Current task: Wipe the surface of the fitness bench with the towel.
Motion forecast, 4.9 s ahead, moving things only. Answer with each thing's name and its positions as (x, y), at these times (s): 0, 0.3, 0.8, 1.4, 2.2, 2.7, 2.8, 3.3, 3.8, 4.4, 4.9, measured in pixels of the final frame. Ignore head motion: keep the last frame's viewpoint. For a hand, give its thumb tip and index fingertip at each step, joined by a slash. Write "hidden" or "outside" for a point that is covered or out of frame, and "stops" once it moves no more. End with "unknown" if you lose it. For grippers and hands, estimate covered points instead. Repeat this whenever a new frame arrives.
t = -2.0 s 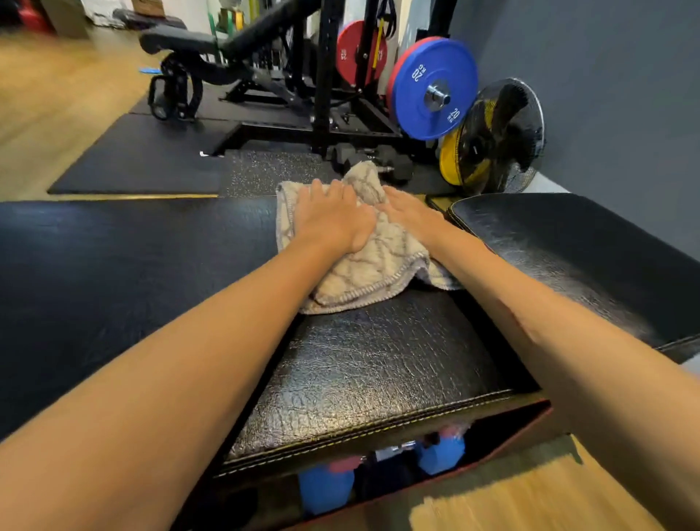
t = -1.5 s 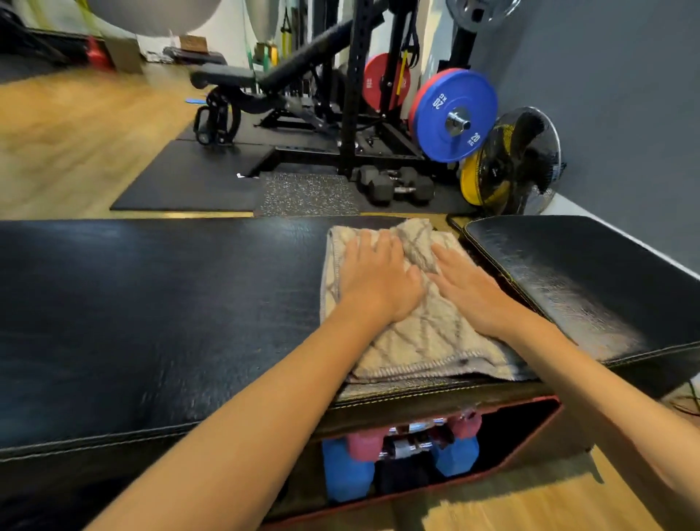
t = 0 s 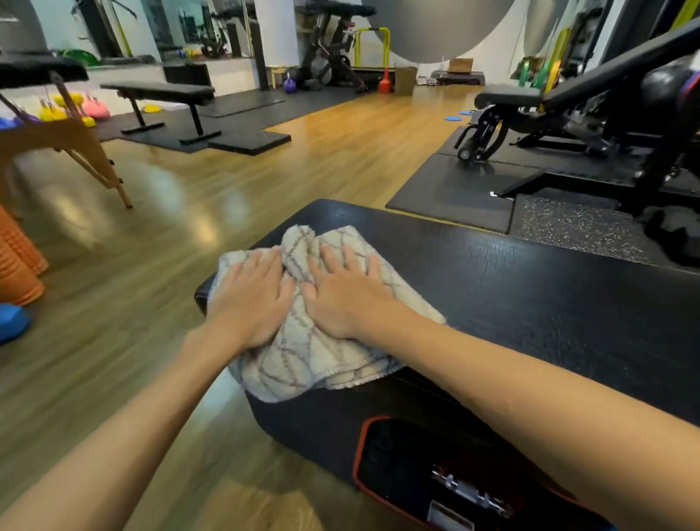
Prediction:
beige diamond-patterned towel: (306, 312) (286, 273) (343, 235) (462, 321) (515, 321) (539, 333) (558, 356) (624, 334) (631, 313) outside outside
left hand: (291, 274)/(283, 247) (277, 232)/(262, 239) (349, 204)/(330, 202) (460, 281)/(445, 247) (515, 278)/(492, 245) (537, 288)/(514, 252) (561, 304)/(536, 262) (630, 288)/(604, 254) (632, 275)/(606, 247) outside outside
right hand: (305, 277)/(310, 248) (281, 242)/(285, 225) (349, 219)/(355, 206) (477, 284)/(473, 256) (535, 279)/(530, 253) (564, 293)/(556, 263) (591, 313)/(580, 277) (668, 295)/(654, 263) (673, 280)/(665, 255) outside outside

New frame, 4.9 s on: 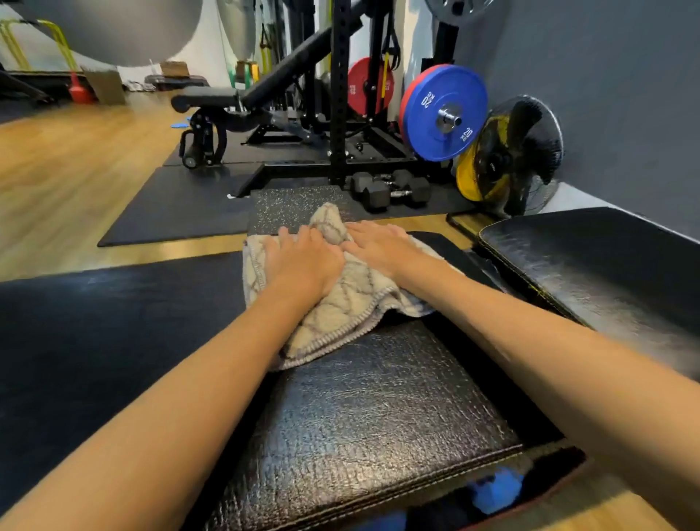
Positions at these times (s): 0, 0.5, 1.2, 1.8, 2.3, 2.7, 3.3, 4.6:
beige diamond-patterned towel: (345, 285) (423, 383) (424, 288) (354, 420) outside outside outside outside
left hand: (325, 246)/(308, 238) (402, 318)/(372, 272) (413, 249)/(386, 228) (319, 361)/(283, 306) outside outside outside outside
right hand: (344, 241)/(342, 245) (427, 324)/(416, 282) (423, 254)/(411, 246) (324, 372)/(319, 315) outside outside outside outside

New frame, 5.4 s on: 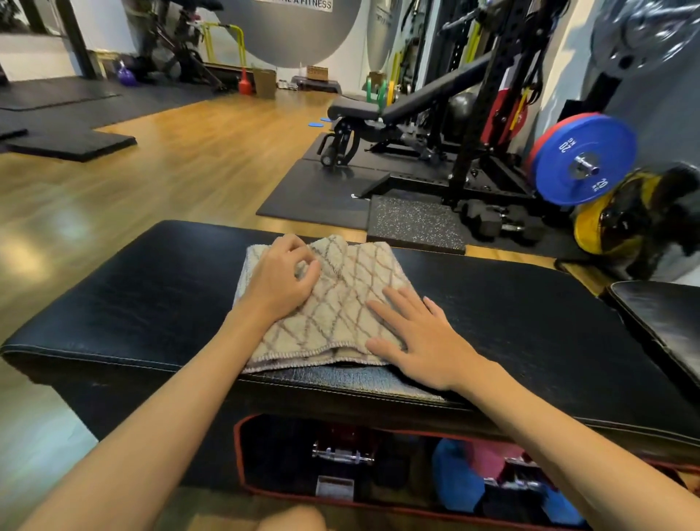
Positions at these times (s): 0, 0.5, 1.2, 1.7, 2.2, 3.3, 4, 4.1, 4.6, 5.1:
beige diamond-patterned towel: (334, 307) (324, 318) (312, 312) (334, 305) (363, 307) (438, 356) (416, 363) (411, 367) (414, 370) (415, 375)
left hand: (317, 260)/(310, 272) (322, 315)/(318, 311) (262, 375)/(262, 349) (305, 358)/(268, 348) (250, 281)/(267, 292) (379, 350)/(350, 312) (479, 462)/(422, 428) (444, 458)/(413, 435) (410, 440)/(399, 466) (425, 441)/(412, 443)
right hand: (372, 341)/(369, 300) (364, 350)/(363, 301) (399, 304)/(426, 316) (405, 274)/(424, 293) (440, 236)/(441, 255) (580, 276)/(573, 280) (545, 314)/(490, 337) (552, 306)/(486, 337) (558, 301)/(484, 338) (569, 313)/(504, 327)

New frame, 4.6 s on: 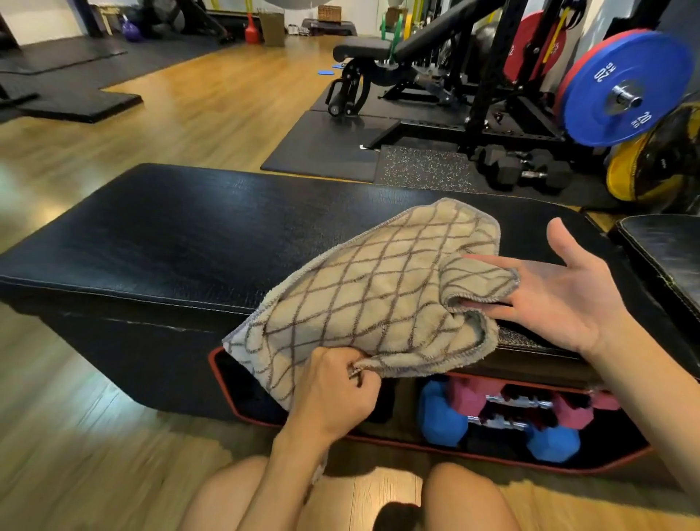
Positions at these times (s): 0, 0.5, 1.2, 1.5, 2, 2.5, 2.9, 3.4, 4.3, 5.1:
beige diamond-patterned towel: (372, 301) (371, 304) (349, 282) (384, 216) (384, 285) (350, 262) (333, 237) (308, 253) (158, 222) (355, 257)
left hand: (366, 368)/(351, 391) (376, 368)/(366, 371) (203, 260)/(211, 261) (172, 133)/(164, 181) (313, 193)/(303, 160) (334, 203)/(312, 184) (320, 180)/(301, 169) (299, 202)/(284, 183) (140, 170)/(130, 167) (352, 204)/(331, 186)
right hand: (532, 223)/(454, 270) (538, 234)/(472, 256) (541, 253)/(537, 223) unknown

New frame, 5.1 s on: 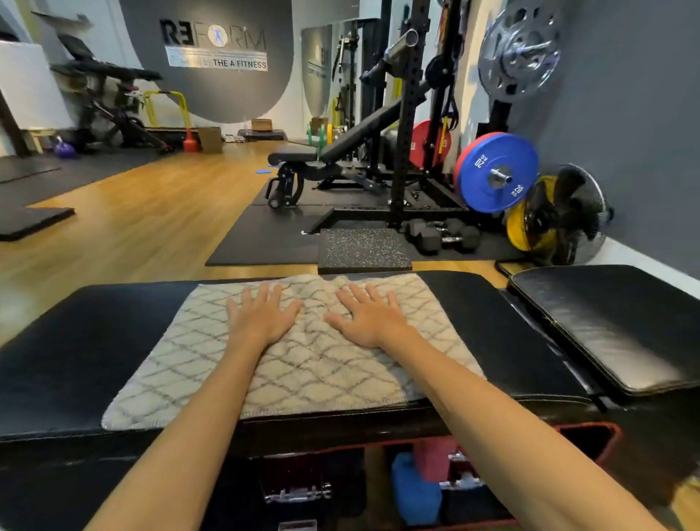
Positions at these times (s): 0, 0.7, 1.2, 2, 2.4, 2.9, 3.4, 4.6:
beige diamond-patterned towel: (308, 345) (412, 341) (404, 312) (427, 361) (352, 356) (236, 355) (161, 332) (280, 343)
left hand: (300, 298)/(279, 284) (423, 294)/(400, 277) (418, 270)/(394, 262) (427, 310)/(409, 290) (340, 303)/(331, 288) (213, 305)/(207, 293) (144, 282)/(132, 277) (261, 301)/(242, 287)
right hand: (325, 311)/(338, 288) (437, 304)/(447, 284) (428, 273)/(436, 262) (442, 329)/(450, 305) (357, 319)/(370, 298) (233, 315)/(256, 291) (162, 289)/(189, 272) (294, 307)/(307, 284)

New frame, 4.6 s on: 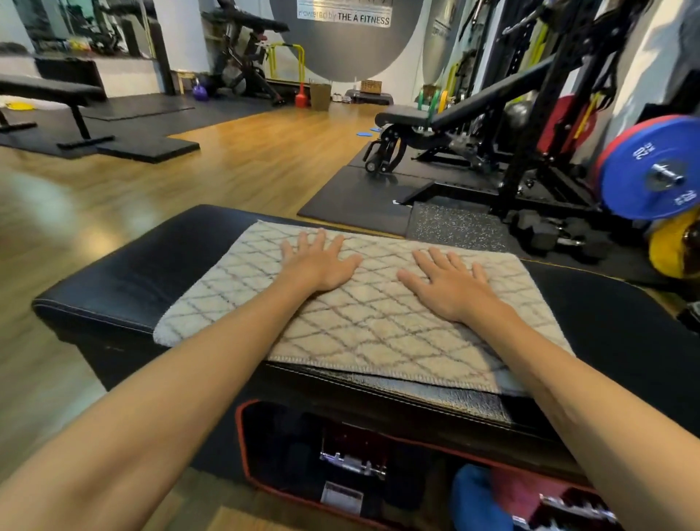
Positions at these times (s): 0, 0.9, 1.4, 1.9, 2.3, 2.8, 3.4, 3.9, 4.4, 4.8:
beige diamond-patterned towel: (372, 307) (402, 328) (399, 327) (392, 310) (351, 297) (277, 282) (290, 278) (321, 262) (391, 210) (392, 237)
left hand: (362, 256)/(342, 237) (335, 267)/(320, 244) (330, 260)/(314, 238) (312, 258)/(300, 243) (272, 247)/(259, 231) (193, 232)/(185, 223) (164, 254)/(160, 254) (223, 275)/(220, 278) (332, 198)/(307, 210) (281, 293)/(322, 246)
right hand: (399, 270)/(414, 249) (433, 294)/(438, 269) (429, 292)/(430, 266) (419, 275)/(426, 253) (363, 263)/(374, 242) (280, 245)/(296, 228) (168, 357)/(190, 376) (337, 339)/(327, 348) (532, 260)/(519, 242) (525, 323)/(540, 370)

